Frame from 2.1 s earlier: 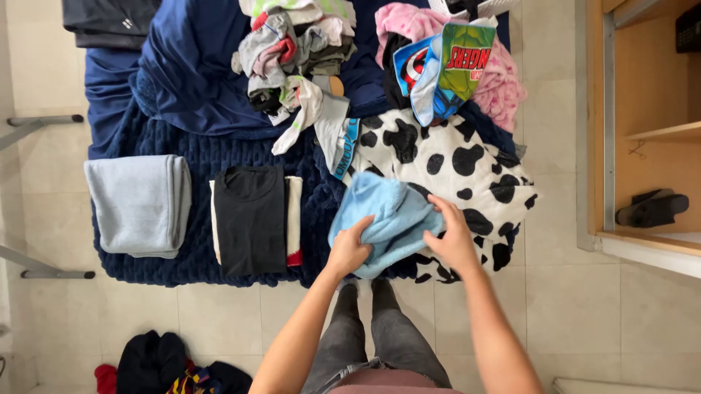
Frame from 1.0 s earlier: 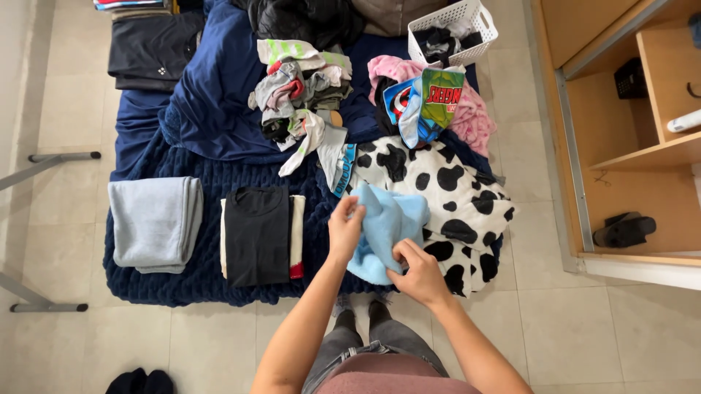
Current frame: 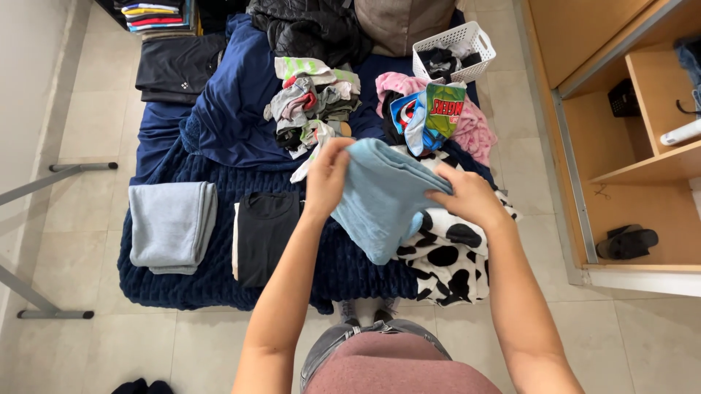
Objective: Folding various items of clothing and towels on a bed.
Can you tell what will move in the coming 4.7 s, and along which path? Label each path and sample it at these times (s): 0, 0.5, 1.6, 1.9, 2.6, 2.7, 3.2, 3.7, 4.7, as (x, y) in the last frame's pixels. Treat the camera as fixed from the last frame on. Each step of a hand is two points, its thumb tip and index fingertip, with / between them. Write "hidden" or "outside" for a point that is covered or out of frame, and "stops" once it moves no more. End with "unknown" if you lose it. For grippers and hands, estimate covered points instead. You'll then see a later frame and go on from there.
light blue towel: (381, 197) (438, 216) (400, 272) (415, 229) (411, 230) (417, 224) (414, 213) (400, 200) (418, 220)
left hand: (345, 152)/(353, 145) (392, 226)/(396, 206) (416, 236)/(426, 223) (367, 190)/(359, 188) (334, 213)/(353, 204) (311, 207)/(344, 200) (335, 198)/(340, 188) (325, 183)/(320, 155) (369, 268)/(378, 256)
right hand: (426, 195)/(434, 184) (480, 180)/(487, 174) (409, 263)/(414, 232) (453, 206)/(436, 204) (511, 192)/(482, 183) (523, 194)/(491, 182) (499, 216)/(497, 208) (488, 185)/(485, 184) (490, 277)/(479, 256)

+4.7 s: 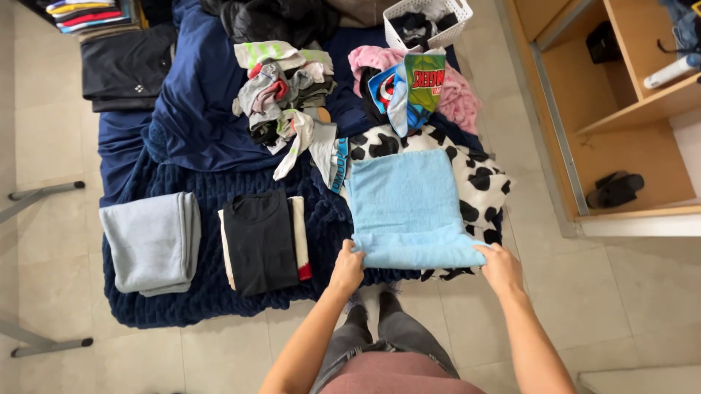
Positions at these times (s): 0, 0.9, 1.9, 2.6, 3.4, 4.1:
light blue towel: (407, 210) (452, 178) (434, 180) stops
Avengers print towel: (410, 90) (410, 90) (445, 93) (455, 147) (468, 216) (408, 209)
long black sock: hidden hidden (465, 33) (465, 33) (465, 33) (427, 113)
left hand: (358, 266)/(367, 252) (395, 181)/(397, 187) (411, 189)/(407, 181) (431, 184)/(409, 174) (425, 225)/(430, 210) (425, 219)/(424, 204)
right hand: (488, 266)/(474, 245) (501, 158)/(490, 170) (446, 137)/(436, 125) (497, 128)/(491, 127) (517, 219)/(505, 202) (422, 157)/(422, 149)

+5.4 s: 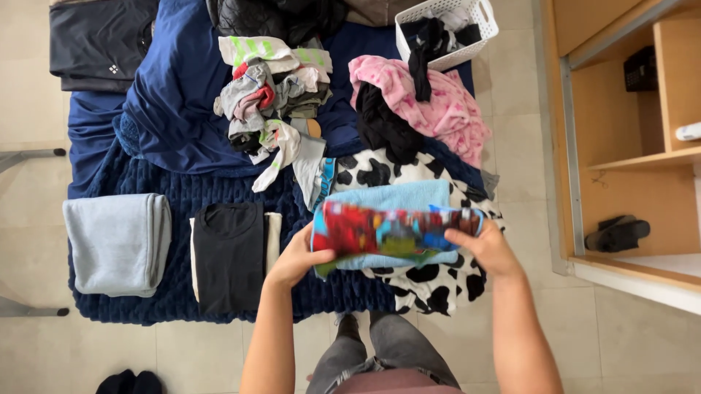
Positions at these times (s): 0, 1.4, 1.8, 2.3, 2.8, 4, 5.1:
light blue towel: (389, 199) (389, 199) (389, 199) (389, 199) (423, 174) (330, 332) outside
Avengers print towel: (394, 233) (401, 213) (406, 232) (429, 224) (423, 207) (333, 268) outside
left hand: (327, 249)/(334, 216) (350, 255)/(344, 244) (357, 263)/(353, 257) (383, 224)/(367, 215) (385, 223)/(360, 218) (254, 309)/(262, 280) outside
right hand: (446, 234)/(444, 223) (475, 242)/(462, 228) (463, 259)/(458, 244) (479, 207)/(485, 197) (467, 208)/(489, 193) (409, 266)/(411, 241) outside

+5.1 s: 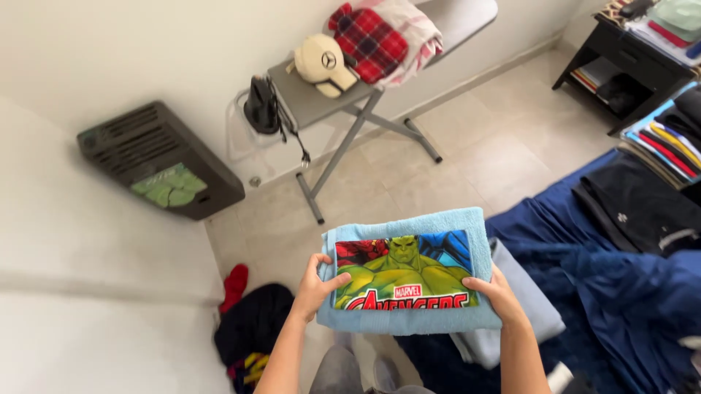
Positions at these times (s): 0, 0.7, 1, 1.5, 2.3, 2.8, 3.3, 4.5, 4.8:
light blue towel: (405, 315) (415, 112) (461, 82) (548, 50) outside outside outside outside outside
Avengers print towel: (405, 271) (434, 101) (478, 77) (563, 52) outside outside outside outside outside
left hand: (348, 276)/(333, 263) (396, 83)/(394, 70) (445, 58)/(446, 47) (535, 35)/(538, 27) (696, 37)/outside outside outside (697, 220)/outside outside
right hand: (466, 281)/(463, 254) (472, 149)/(483, 145) (502, 131)/(511, 130) (569, 103)/(575, 110) (676, 89)/(692, 101) (694, 130)/outside (689, 145)/outside (696, 279)/(699, 285) outside

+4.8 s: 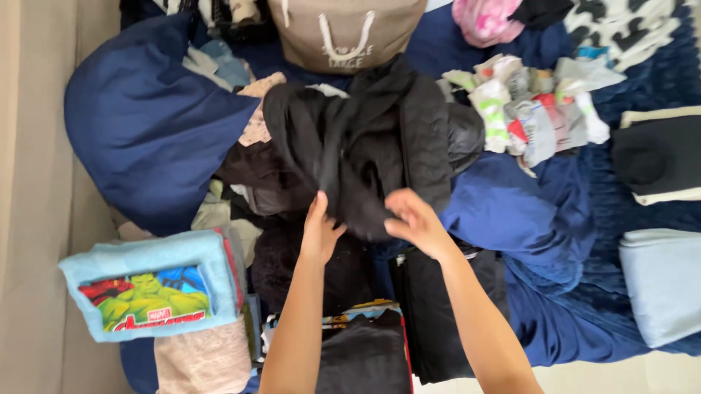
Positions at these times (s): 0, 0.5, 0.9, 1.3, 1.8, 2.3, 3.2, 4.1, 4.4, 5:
black puffer jacket: (372, 148) (462, 176) outside hidden outside outside outside outside outside outside
left hand: (321, 196)/(322, 194) (468, 262)/(479, 236) outside outside outside outside outside outside outside outside
right hand: (389, 229)/(389, 207) (535, 236)/(499, 217) outside unknown

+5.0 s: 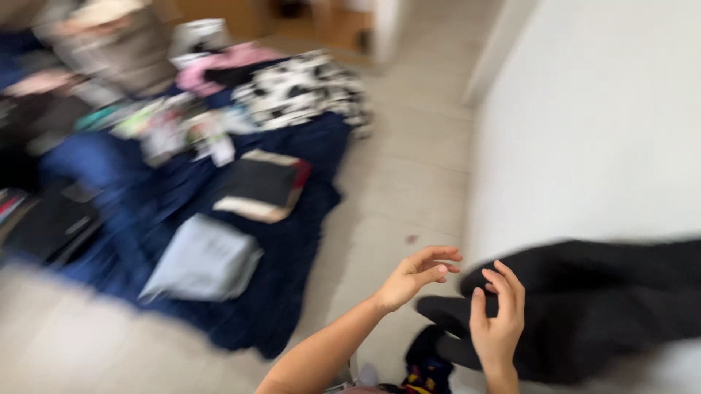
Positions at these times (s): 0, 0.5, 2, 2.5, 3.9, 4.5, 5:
gray garment: (153, 149) (153, 149) (153, 149) (153, 149) (88, 176) (104, 224) (98, 234)
left hand: (443, 266)/(455, 248) (162, 358)/(175, 336) outside (6, 206)/(21, 200) (97, 173)/(119, 173) (70, 215)/(80, 200) (51, 233)/(61, 216)
right hand: (479, 288)/(487, 272) (198, 369)/(191, 355) outside (40, 203)/(38, 197) (85, 183)/(84, 171) (120, 229)/(138, 227) (87, 244)/(117, 239)

